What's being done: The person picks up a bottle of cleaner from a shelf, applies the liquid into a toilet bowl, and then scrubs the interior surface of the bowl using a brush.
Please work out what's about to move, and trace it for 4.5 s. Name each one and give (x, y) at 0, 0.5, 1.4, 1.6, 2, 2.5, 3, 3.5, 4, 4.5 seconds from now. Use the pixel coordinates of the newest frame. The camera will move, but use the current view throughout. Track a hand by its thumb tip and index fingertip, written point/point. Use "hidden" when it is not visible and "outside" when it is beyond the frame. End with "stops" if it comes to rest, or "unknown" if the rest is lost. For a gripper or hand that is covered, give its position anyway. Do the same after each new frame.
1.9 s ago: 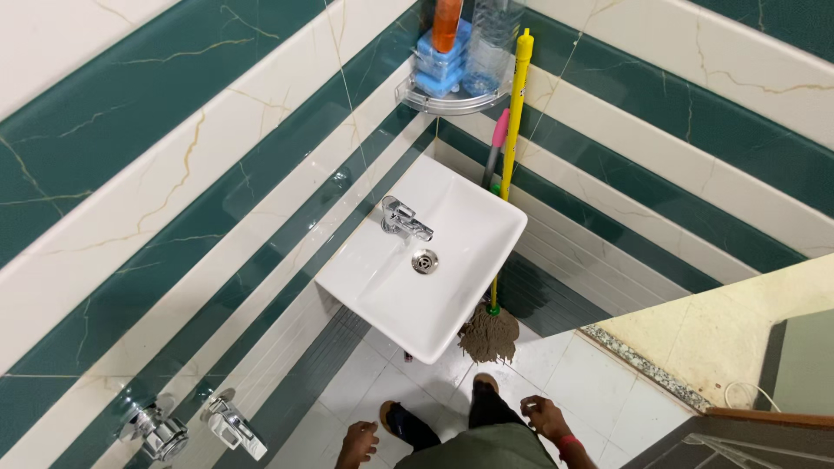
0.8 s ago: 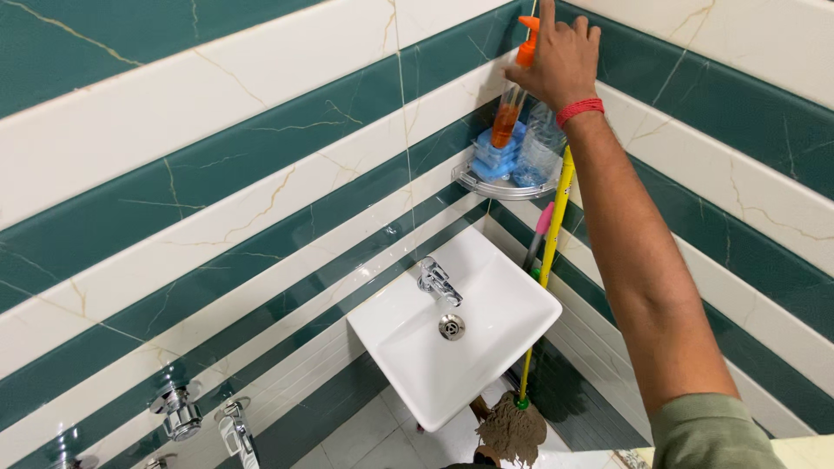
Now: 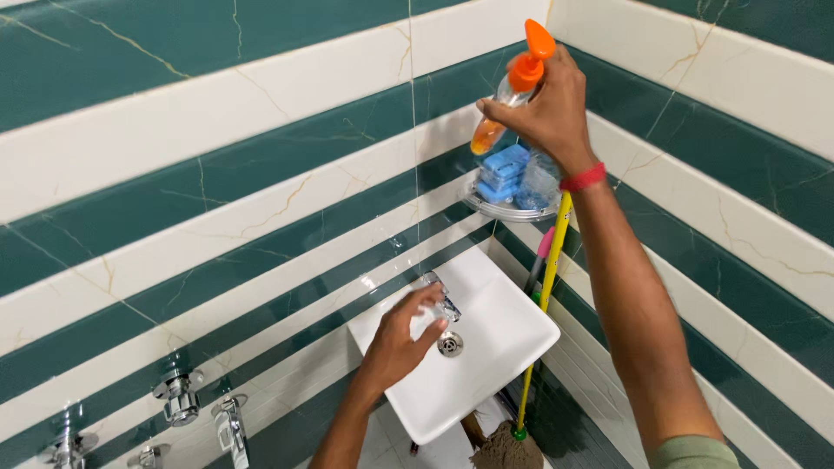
clear soap bottle with orange pump: (509, 96) (473, 349) outside outside outside outside outside outside outside outside
left hand: (443, 326)/(436, 291) (487, 420)/(483, 379) outside outside outside outside outside outside outside outside
right hand: (483, 108)/(520, 63) (494, 359)/(482, 324) outside outside unknown

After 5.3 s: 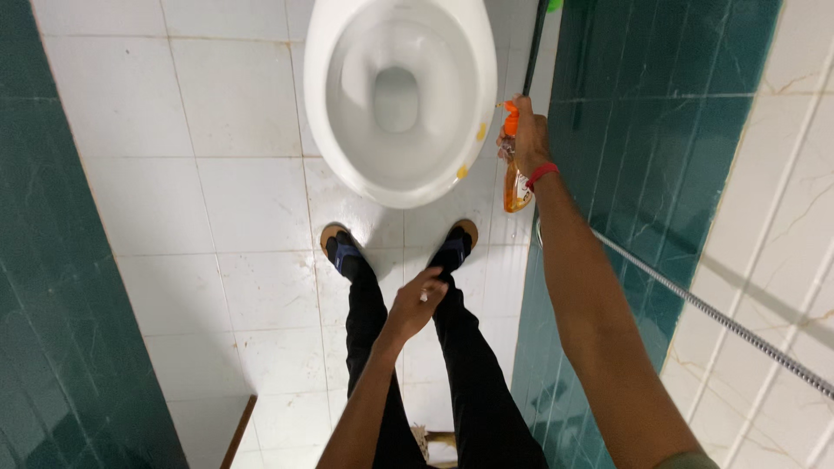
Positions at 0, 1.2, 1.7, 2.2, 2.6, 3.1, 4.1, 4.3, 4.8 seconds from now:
clear soap bottle with orange pump: (513, 163) (418, 100) (359, 115) (349, 174) (346, 209) (372, 245) (447, 245) (465, 233) (407, 241)
left hand: (448, 286)/(441, 268) outside/(439, 46) (345, 31)/(363, 69) (327, 108)/(332, 127) (319, 159)/(319, 168) (358, 212)/(345, 208) (445, 212)/(416, 213) (457, 193)/(428, 201) (381, 194)/(372, 215)
right hand: (518, 91)/(507, 120) outside/(425, 46) (358, 29)/(350, 79) (337, 101)/(329, 136) (328, 150)/(330, 184) (372, 207)/(361, 228) (460, 205)/(444, 221) (470, 189)/(453, 201) (390, 186)/(395, 220)

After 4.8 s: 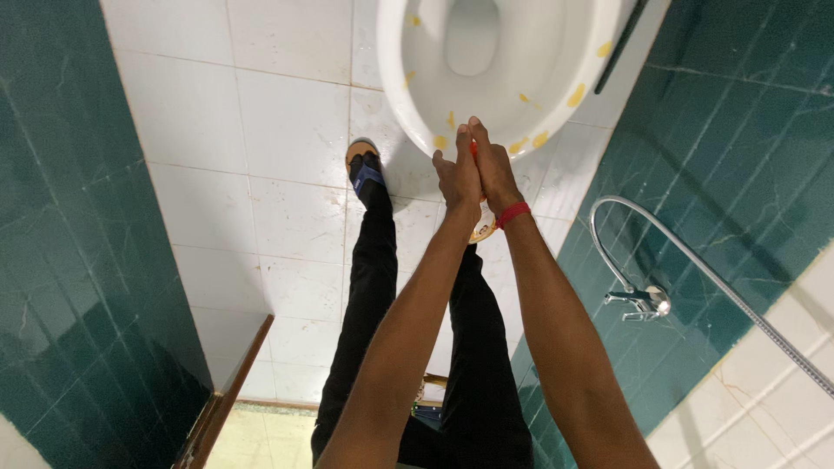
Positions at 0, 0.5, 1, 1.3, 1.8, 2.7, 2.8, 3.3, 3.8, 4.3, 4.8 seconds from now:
clear soap bottle with orange pump: (478, 189) (478, 128) (560, 59) (633, 66) (648, 72) outside outside outside (628, 6) (655, 72) (587, 129)
left hand: (464, 130)/(438, 154) (457, 47)/(422, 84) outside/(491, 21) outside/(567, 15) (654, 24)/(597, 30) outside outside (572, 43)/outside (608, 66)/(592, 42) (631, 127)/(619, 119) (562, 173)/(561, 160)
right hand: (475, 122)/(470, 163) (472, 42)/(457, 81) outside outside outside outside outside outside outside outside/(686, 10) (661, 47)/(586, 85)

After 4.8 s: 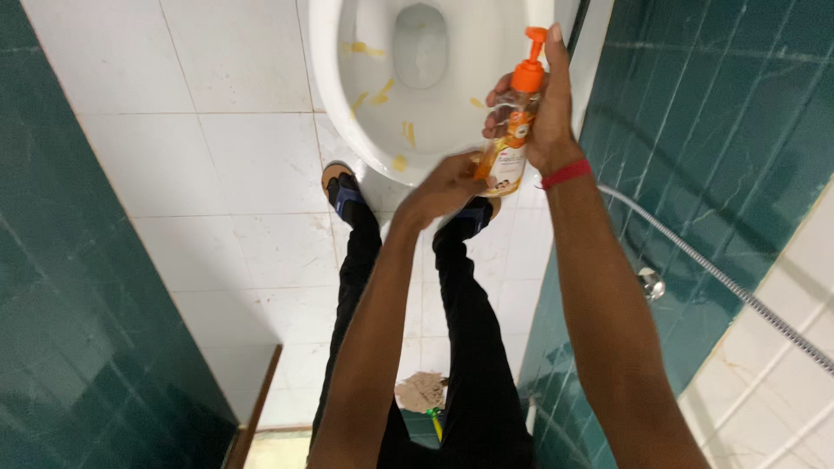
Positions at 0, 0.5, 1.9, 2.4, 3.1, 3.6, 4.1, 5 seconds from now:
clear soap bottle with orange pump: (511, 130) (502, 107) (434, 91) (474, 20) (477, 20) (439, 23) (445, 27) (432, 65)
left hand: (498, 178)/(499, 161) (503, 96)/(497, 107) (424, 76)/(422, 82) outside/(475, 25) (493, 2)/(465, 4) (466, 41)/(432, 49) (470, 49)/(432, 69) (439, 85)/(428, 79)
right hand: (558, 41)/(499, 88) (543, 29)/(500, 70) outside/(427, 27) outside outside outside outside outside/(421, 32)

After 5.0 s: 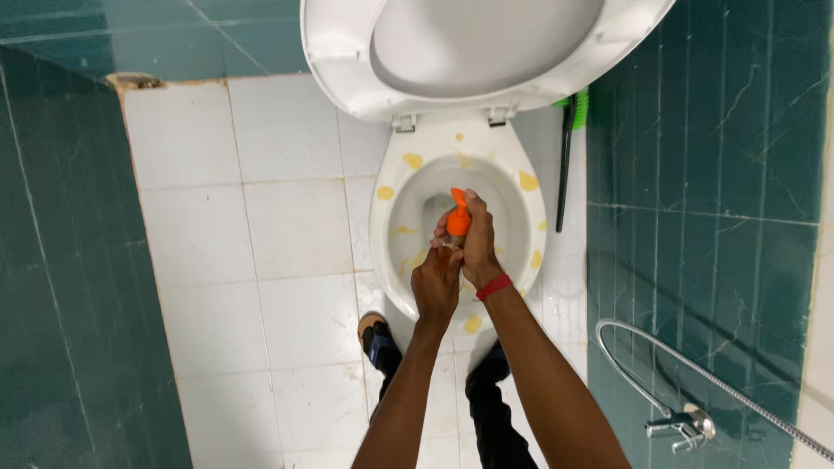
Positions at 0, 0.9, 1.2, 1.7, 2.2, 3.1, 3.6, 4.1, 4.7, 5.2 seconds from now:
clear soap bottle with orange pump: (455, 238) (469, 326) (459, 335) (439, 333) (430, 319) (472, 337) (475, 326) (430, 335) (426, 333) (422, 332)
left hand: (461, 251)/(450, 246) (472, 324)/(465, 339) (457, 329)/(455, 350) (437, 322)/(440, 346) (427, 313)/(429, 337) (375, 350)/(383, 306) (411, 344)/(433, 325) (410, 343)/(421, 310) (415, 332)/(423, 312) (412, 328)/(424, 313)
right hand: (472, 190)/(445, 218) (487, 275)/(469, 288) (469, 275)/(453, 282) (441, 277)/(431, 280) (427, 266)/(412, 271) (532, 349)/(489, 340) (554, 299)/(511, 304) (439, 318)/(424, 327) (420, 327)/(412, 332) (423, 317)/(413, 322)

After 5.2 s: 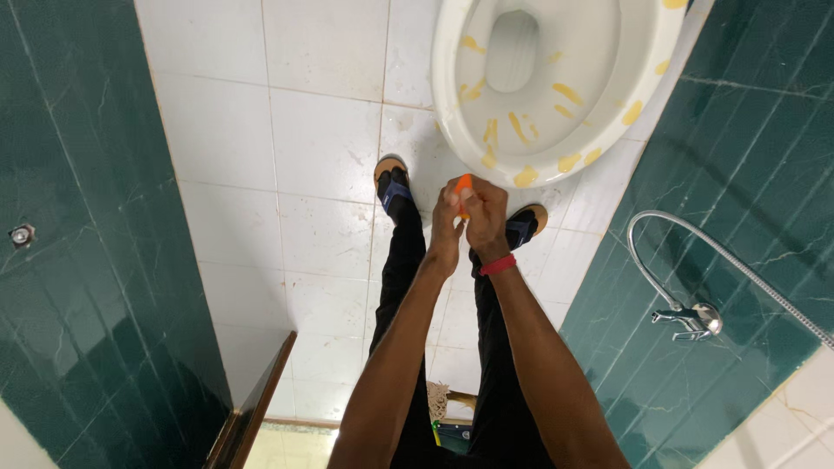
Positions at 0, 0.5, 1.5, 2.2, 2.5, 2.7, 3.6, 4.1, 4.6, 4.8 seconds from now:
clear soap bottle with orange pump: (461, 202) (493, 233) outside outside outside outside outside outside outside outside
left hand: (450, 195)/(462, 182) (484, 243)/(464, 182) outside outside outside outside outside outside outside outside
right hand: (471, 184)/(454, 188) (505, 217)/(483, 231) outside outside outside outside outside outside outside outside

